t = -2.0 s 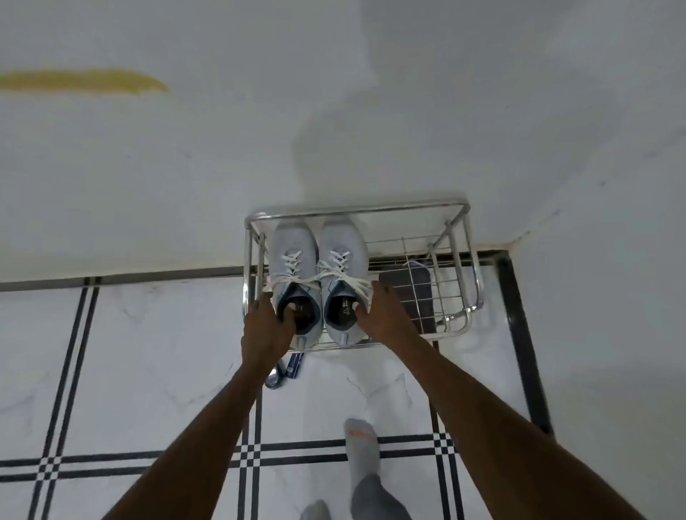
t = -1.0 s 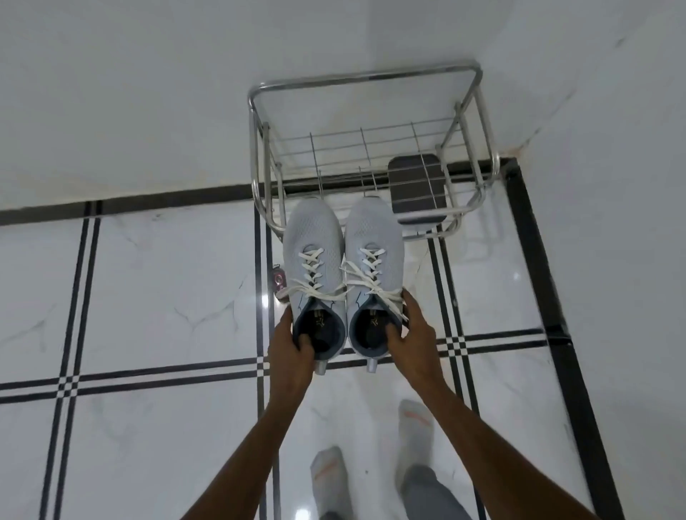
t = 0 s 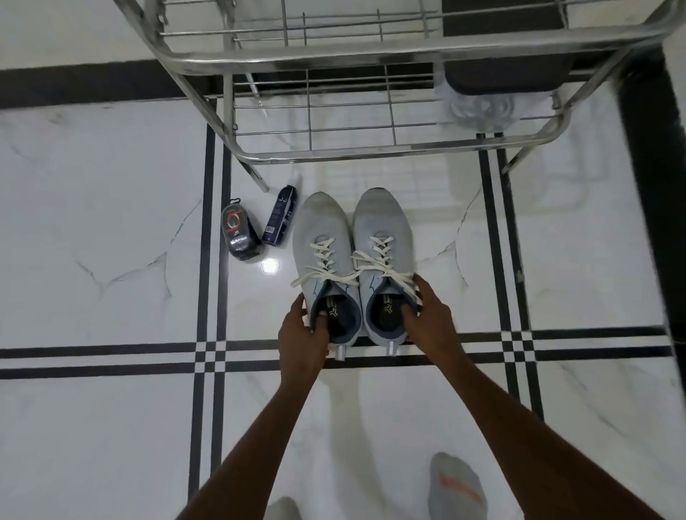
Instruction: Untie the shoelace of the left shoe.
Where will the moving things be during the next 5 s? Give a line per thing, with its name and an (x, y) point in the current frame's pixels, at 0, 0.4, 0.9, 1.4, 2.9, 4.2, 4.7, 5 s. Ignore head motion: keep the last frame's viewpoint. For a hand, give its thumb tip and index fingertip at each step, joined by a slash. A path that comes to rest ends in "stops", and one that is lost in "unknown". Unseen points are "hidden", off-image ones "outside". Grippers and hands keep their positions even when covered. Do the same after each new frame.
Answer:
grey sneaker: (326, 270) (328, 274) (324, 283) (324, 283) (320, 294) (314, 299) stops
white shoelace: (324, 268) (326, 269) (322, 272) (321, 273) (323, 286) (313, 285) stops
white shoelace: (383, 263) (385, 253) stops
left hand: (324, 313)/(309, 293) (320, 280)/(293, 264) (307, 270)/(310, 271) (293, 264)/(294, 274) (329, 307)/(313, 301) (213, 295)/(211, 312) (318, 300)/(315, 290) (265, 285)/(255, 282)
right hand: (406, 306)/(415, 276) (402, 278)/(410, 247) (334, 288)/(346, 286) (341, 276)/(350, 278) (335, 324)/(354, 319) (371, 236)/(381, 234) (326, 299)/(333, 300) (335, 293)/(345, 305)

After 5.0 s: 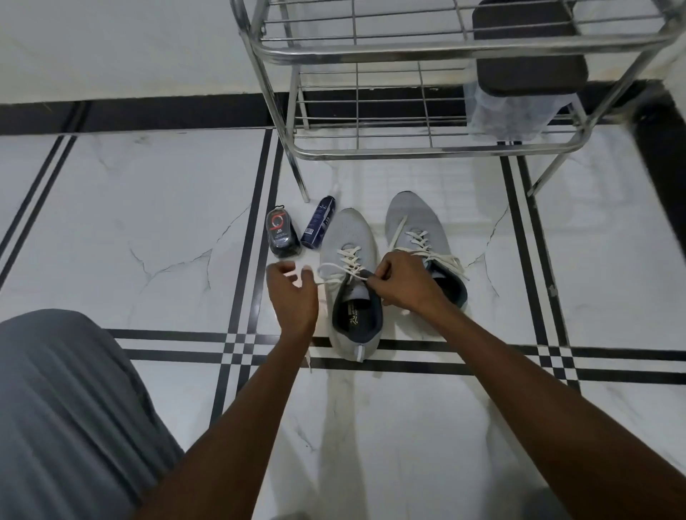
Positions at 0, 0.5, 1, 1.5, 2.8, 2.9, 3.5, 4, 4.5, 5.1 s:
left hand: (305, 265)/(296, 263) (274, 249)/(276, 250) (334, 264)/(337, 263) (340, 281)/(336, 281) (330, 281)/(332, 279) (331, 280)/(333, 277) (344, 277)/(335, 275) (332, 279)/(333, 263) (295, 256)/(290, 253) (283, 249)/(273, 243)
right hand: (371, 278)/(380, 291) (367, 280)/(376, 290) (366, 278)/(376, 289) (350, 279)/(349, 265) (351, 267)/(352, 259) (344, 276)/(347, 271) (350, 275)/(364, 264) (363, 277)/(364, 278) stops

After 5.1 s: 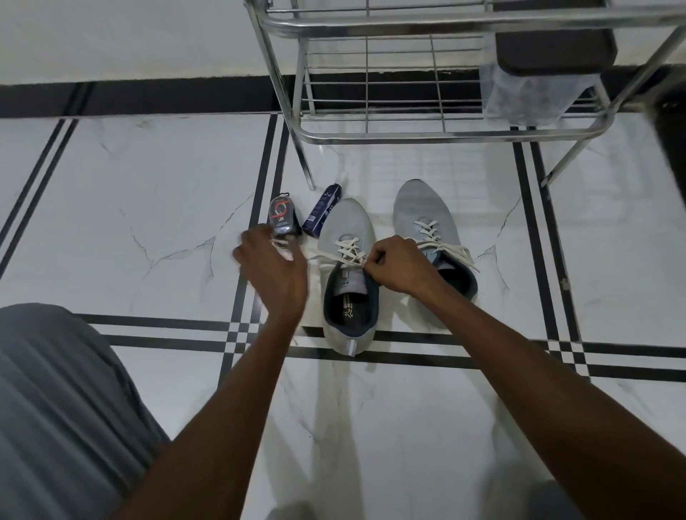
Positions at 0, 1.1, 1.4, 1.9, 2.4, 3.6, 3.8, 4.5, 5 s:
grey sneaker: (348, 276) (353, 276) (353, 280) (352, 280) (354, 280) (353, 287) stops
left hand: (287, 238)/(277, 231) (331, 265)/(331, 268) (334, 266)/(335, 267) (334, 267)/(334, 271) (344, 268)/(335, 270) (353, 269)/(350, 262) (263, 249)/(262, 246) (264, 255)/(246, 256) (332, 275)/(331, 273)
right hand: (370, 263)/(371, 269) (369, 237)/(374, 241) (349, 272)/(348, 262) (379, 235)/(383, 215) (370, 241)/(392, 224) (364, 264)/(369, 277) (367, 265)/(375, 279) (367, 267)/(379, 281) (354, 257)/(356, 259)

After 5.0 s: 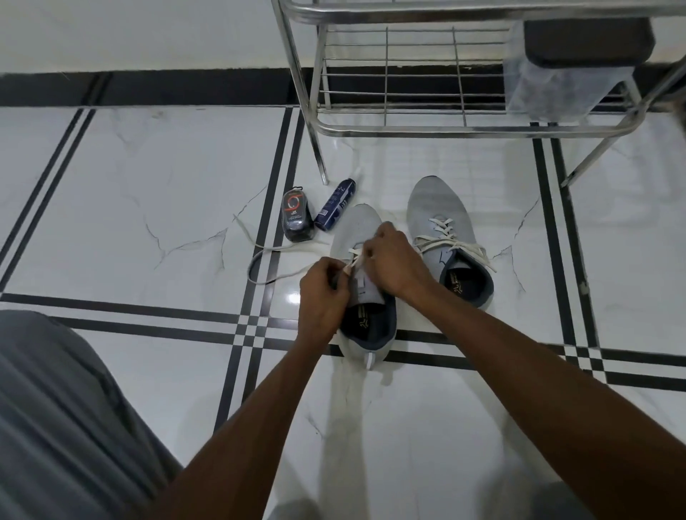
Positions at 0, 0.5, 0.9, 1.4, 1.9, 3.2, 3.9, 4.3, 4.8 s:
white shoelace: (353, 256) (348, 260) (357, 259) (360, 254) (364, 252) (363, 256) (337, 257) (336, 251) (342, 255)
left hand: (344, 269)/(343, 268) (341, 271)/(341, 271) (344, 273)/(345, 271) (352, 267)/(345, 265) (360, 269)/(360, 261) (362, 259)/(364, 251) (278, 242)/(251, 239) (351, 267)/(348, 267) (342, 268)/(344, 265)
right hand: (367, 252)/(369, 254) (358, 258)/(358, 257) (361, 264)/(359, 254) (374, 247)/(394, 233) (374, 268)/(384, 282) (374, 261)/(383, 275) (385, 272)/(394, 284) (363, 266)/(359, 256) (363, 262)/(361, 258)

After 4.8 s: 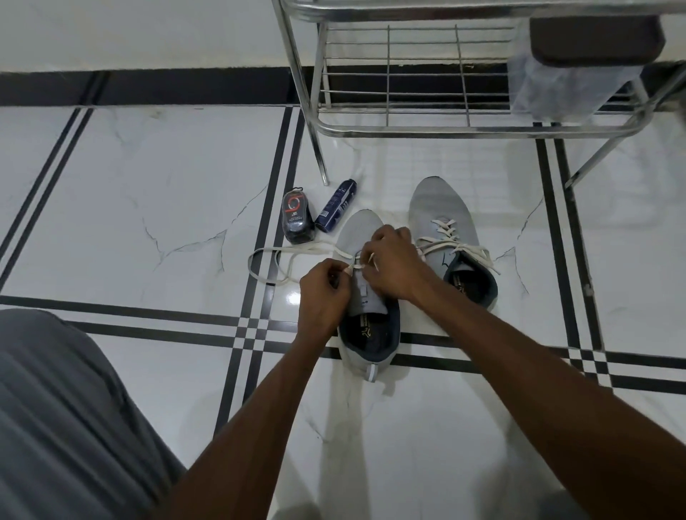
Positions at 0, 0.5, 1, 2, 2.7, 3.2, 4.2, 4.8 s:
white shoelace: (345, 257) (363, 259) (365, 256) (353, 260) (349, 255) (341, 256) (309, 252) (367, 237)
left hand: (345, 271)/(346, 268) (346, 272)/(347, 271) (343, 275)/(343, 272) (335, 257)/(331, 251) (331, 246)/(321, 231) (276, 230)/(263, 226) (359, 262)/(344, 275) (342, 281)/(345, 282)
right hand: (366, 265)/(364, 260) (398, 229)/(399, 213) (436, 203)/(449, 183) (379, 271)/(383, 284) (377, 272)/(384, 285) (383, 271)/(387, 283) (373, 267)/(384, 271) (445, 195)/(436, 195)

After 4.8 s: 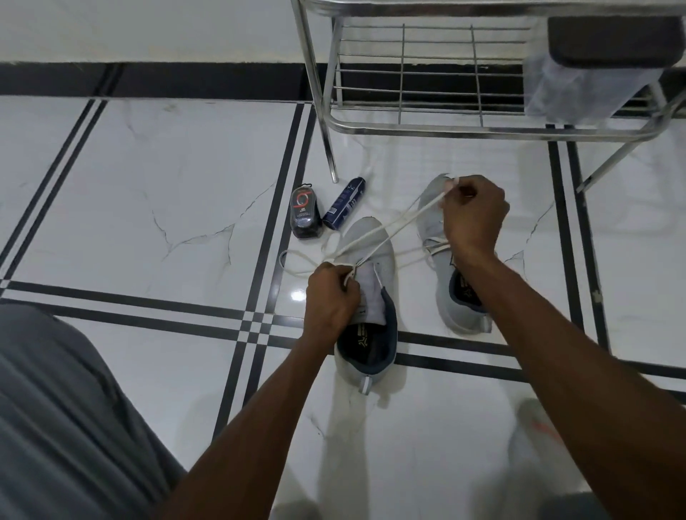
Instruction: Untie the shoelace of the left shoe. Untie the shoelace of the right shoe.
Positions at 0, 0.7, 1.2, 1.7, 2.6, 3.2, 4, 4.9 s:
white shoelace: (375, 236) (388, 234) (360, 244) (381, 245) (378, 245) (415, 227) (547, 286) (574, 284)
white shoelace: (436, 246) (436, 246) (436, 246) (436, 246) (436, 246) (436, 246) (436, 246) (495, 234)
left hand: (349, 279)/(352, 280) (346, 277)/(348, 290) (352, 275)/(354, 287) (355, 281)/(354, 284) (341, 259)/(336, 251) (407, 200)/(398, 200) (516, 237)/(517, 233) (382, 279)/(376, 240)
right hand: (456, 195)/(445, 195) (452, 195)/(445, 203) (372, 264)/(375, 270) (416, 218)/(412, 223) (395, 233)/(392, 233) (413, 190)/(392, 213) (550, 275)/(562, 268) (447, 249)/(450, 242)

